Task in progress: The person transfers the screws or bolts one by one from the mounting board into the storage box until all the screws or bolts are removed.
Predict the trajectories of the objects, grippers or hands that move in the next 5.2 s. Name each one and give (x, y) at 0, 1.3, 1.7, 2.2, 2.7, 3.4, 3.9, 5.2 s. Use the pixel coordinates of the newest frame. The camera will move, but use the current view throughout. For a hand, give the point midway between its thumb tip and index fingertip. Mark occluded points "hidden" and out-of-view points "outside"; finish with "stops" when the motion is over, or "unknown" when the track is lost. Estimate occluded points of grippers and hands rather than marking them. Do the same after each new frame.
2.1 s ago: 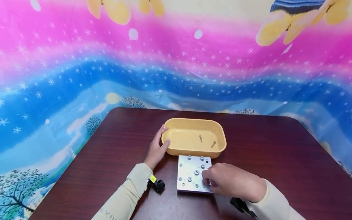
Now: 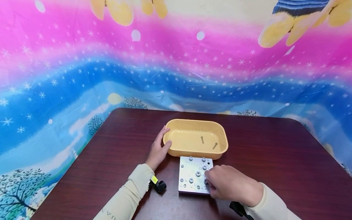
thin silver bolt: hidden hidden hidden hidden hidden (215, 153) (212, 142) (205, 141)
right hand: (216, 187) (213, 187) (213, 186) (214, 183) (218, 175) (218, 151) (215, 138) (208, 139)

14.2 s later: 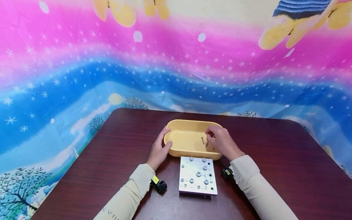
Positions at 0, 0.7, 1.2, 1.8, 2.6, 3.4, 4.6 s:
right hand: (209, 135) (205, 141) (200, 157) (200, 172) stops

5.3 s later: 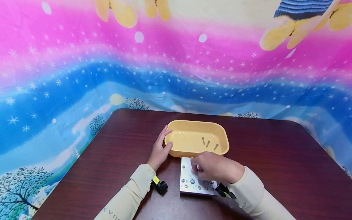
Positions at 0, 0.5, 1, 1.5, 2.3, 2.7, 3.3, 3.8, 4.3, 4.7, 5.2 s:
thick silver socket-head bolt: (199, 172) (199, 171) (199, 171) (199, 168) (201, 153) (202, 150) (206, 143) (209, 141) (211, 139) stops
right hand: (201, 174) (200, 173) (200, 174) (201, 170) (202, 156) (203, 153) (205, 147) (208, 142) (211, 141) stops

